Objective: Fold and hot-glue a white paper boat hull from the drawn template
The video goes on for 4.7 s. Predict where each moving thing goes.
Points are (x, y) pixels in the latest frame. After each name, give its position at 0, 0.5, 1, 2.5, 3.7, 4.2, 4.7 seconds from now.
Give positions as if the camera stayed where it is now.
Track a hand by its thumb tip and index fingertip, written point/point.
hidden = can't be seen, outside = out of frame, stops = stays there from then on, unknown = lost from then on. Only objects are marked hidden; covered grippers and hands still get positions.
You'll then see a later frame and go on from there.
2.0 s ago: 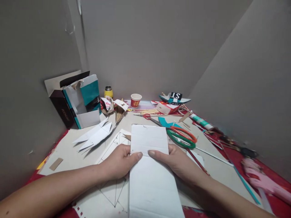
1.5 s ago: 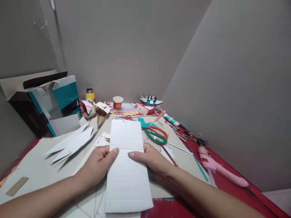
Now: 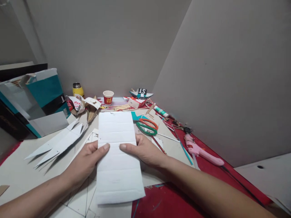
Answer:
white rectangular cardboard sheet: (118, 154) (78, 117) hidden (106, 141) (114, 132) (120, 132) (108, 163)
brown leaf-shaped cardboard piece: (99, 137) (99, 137) (99, 137) (125, 142) (116, 161) (114, 155) (117, 147)
clear plastic ruler: hidden (127, 149) (132, 148) (135, 134) (133, 131) stops
left hand: (110, 145)/(115, 145) (75, 119)/(78, 116) unknown
right hand: (123, 143)/(117, 143) (124, 148)/(122, 138) (125, 145)/(125, 126) (124, 148)/(128, 139) (113, 147)/(117, 157) (113, 146)/(116, 149) (118, 141)/(120, 143)

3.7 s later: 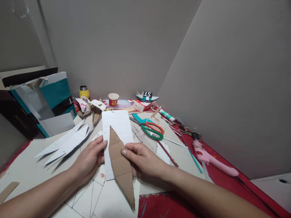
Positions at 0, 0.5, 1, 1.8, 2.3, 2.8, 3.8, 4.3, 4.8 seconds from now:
white rectangular cardboard sheet: (119, 134) (125, 135) (113, 166) (118, 162) (118, 173) (132, 177) (120, 166) (115, 167) (102, 175)
brown leaf-shaped cardboard piece: (121, 165) (120, 157) (123, 149) (131, 144) (124, 158) (120, 168) (108, 164) (107, 164) (100, 177)
clear plastic ruler: (140, 135) (140, 135) (140, 135) (140, 135) (140, 135) (140, 135) (135, 137) (137, 129) (127, 132)
left hand: (112, 141)/(115, 136) (115, 143)/(118, 138) (116, 147)/(117, 141) (108, 140)/(107, 143) (113, 146)/(110, 148) (119, 150)/(122, 149) (112, 144)/(108, 135) (111, 143)/(106, 130) unknown
right hand: (119, 150)/(122, 160) (119, 149)/(121, 152) (124, 144)/(125, 146) (130, 136)/(134, 140) (124, 149)/(127, 148) (120, 155)/(126, 158) (140, 141)/(136, 133) (133, 125)/(133, 126) (128, 130)/(124, 123)

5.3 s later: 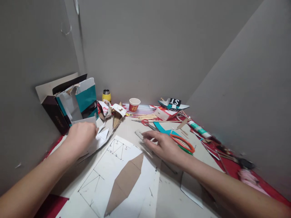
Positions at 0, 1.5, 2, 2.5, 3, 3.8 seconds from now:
clear plastic ruler: (152, 148) (158, 149) stops
white boat hull cutout with pointed flaps: (96, 139) (129, 171) (131, 182) (131, 186) (130, 186) (128, 185)
left hand: (101, 132)/(92, 138) (124, 137)/(130, 140) (127, 141)/(132, 143) (131, 144)/(137, 148) (130, 144)/(137, 146) (130, 144)/(137, 144)
right hand: (146, 140)/(141, 137) (134, 144)/(136, 153) (133, 152)/(125, 152) (134, 155)/(134, 163) (133, 156)/(130, 162) (131, 155)/(131, 162)

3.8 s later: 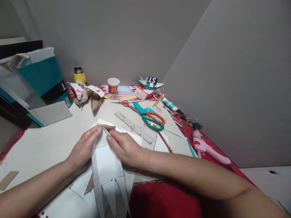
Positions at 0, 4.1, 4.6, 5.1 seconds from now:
white boat hull cutout with pointed flaps: (107, 165) (111, 175) stops
pink hot glue gun: (206, 148) (127, 130) stops
left hand: (105, 127)/(113, 126) (115, 141)/(123, 137) (116, 142)/(119, 137) (115, 142)/(119, 138)
right hand: (108, 138)/(109, 145) (116, 138)/(114, 138) (116, 138)/(116, 141) (117, 138)/(114, 137)

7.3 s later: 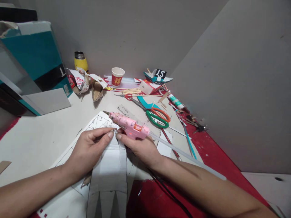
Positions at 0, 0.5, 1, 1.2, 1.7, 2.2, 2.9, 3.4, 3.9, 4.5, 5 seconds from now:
white boat hull cutout with pointed flaps: (110, 174) (109, 174) (111, 176) (115, 176) (114, 175) (113, 175) (113, 174) (112, 174) (111, 173) (110, 173) (111, 169)
pink hot glue gun: (131, 127) (131, 126) (130, 127) (130, 127) (131, 127) (131, 127) (130, 127) (130, 127) (129, 127) (127, 131) (128, 128)
left hand: (115, 133)/(120, 129) (116, 134)/(120, 131) (116, 135)/(112, 138) (116, 136)/(113, 141) (116, 136)/(117, 132) (115, 134)/(117, 133) (116, 134)/(118, 134) (117, 134)/(118, 134) (116, 136)/(119, 136) (116, 139)/(118, 139) (115, 138)/(120, 133)

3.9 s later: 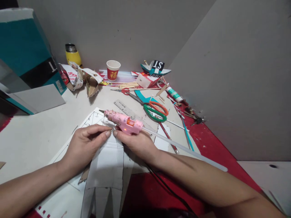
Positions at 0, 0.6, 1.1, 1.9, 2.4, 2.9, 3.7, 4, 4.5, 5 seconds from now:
white boat hull cutout with pointed flaps: (106, 170) (106, 169) (107, 165) (104, 164) (102, 167) (99, 169) (100, 170) (101, 170) (102, 169) (104, 167)
pink hot glue gun: (125, 122) (123, 127) (124, 123) (136, 134) (146, 143) (141, 152) (134, 156) (136, 149) (141, 138) (145, 127)
left hand: (112, 133)/(115, 132) (111, 136)/(114, 135) (110, 134)/(115, 129) (109, 133)/(110, 126) (109, 132)/(114, 130) (109, 132)/(113, 130) (109, 132)/(114, 128) (110, 133)/(114, 129) (109, 133)/(111, 133) (108, 128)/(107, 129)
right hand: (115, 131)/(110, 125) (114, 135)/(108, 119) (117, 133)/(109, 115) unknown

